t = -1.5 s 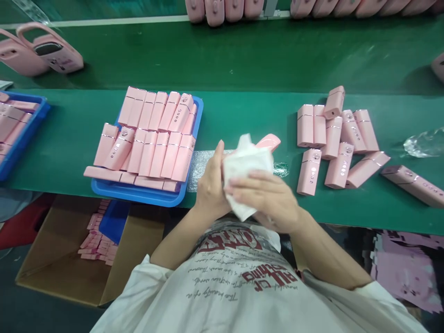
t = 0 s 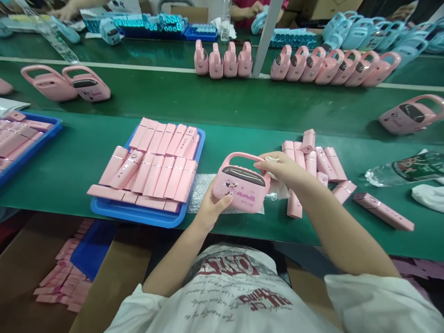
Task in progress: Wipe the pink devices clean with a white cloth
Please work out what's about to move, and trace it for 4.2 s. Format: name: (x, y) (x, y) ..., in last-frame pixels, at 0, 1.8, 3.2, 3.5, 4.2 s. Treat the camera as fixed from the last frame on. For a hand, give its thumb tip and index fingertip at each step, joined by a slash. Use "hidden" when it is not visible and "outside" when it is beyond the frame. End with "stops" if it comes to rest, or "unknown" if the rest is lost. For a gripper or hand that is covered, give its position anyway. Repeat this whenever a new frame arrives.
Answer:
white cloth: (277, 185) (270, 128) (223, 180) (241, 176) (243, 182)
pink speaker with handle: (241, 186) (243, 112) stops
pink rectangular microphone: (186, 180) (191, 180) (221, 205) (222, 191) (232, 190)
left hand: (233, 196)/(226, 173) (188, 192)/(187, 186) (201, 196)/(223, 192) (201, 196)/(223, 190) (231, 204)/(229, 186)
right hand: (250, 166)/(264, 170) (258, 100)/(258, 104) (223, 204)/(213, 189) (253, 164)/(243, 163) (231, 188)/(230, 168)

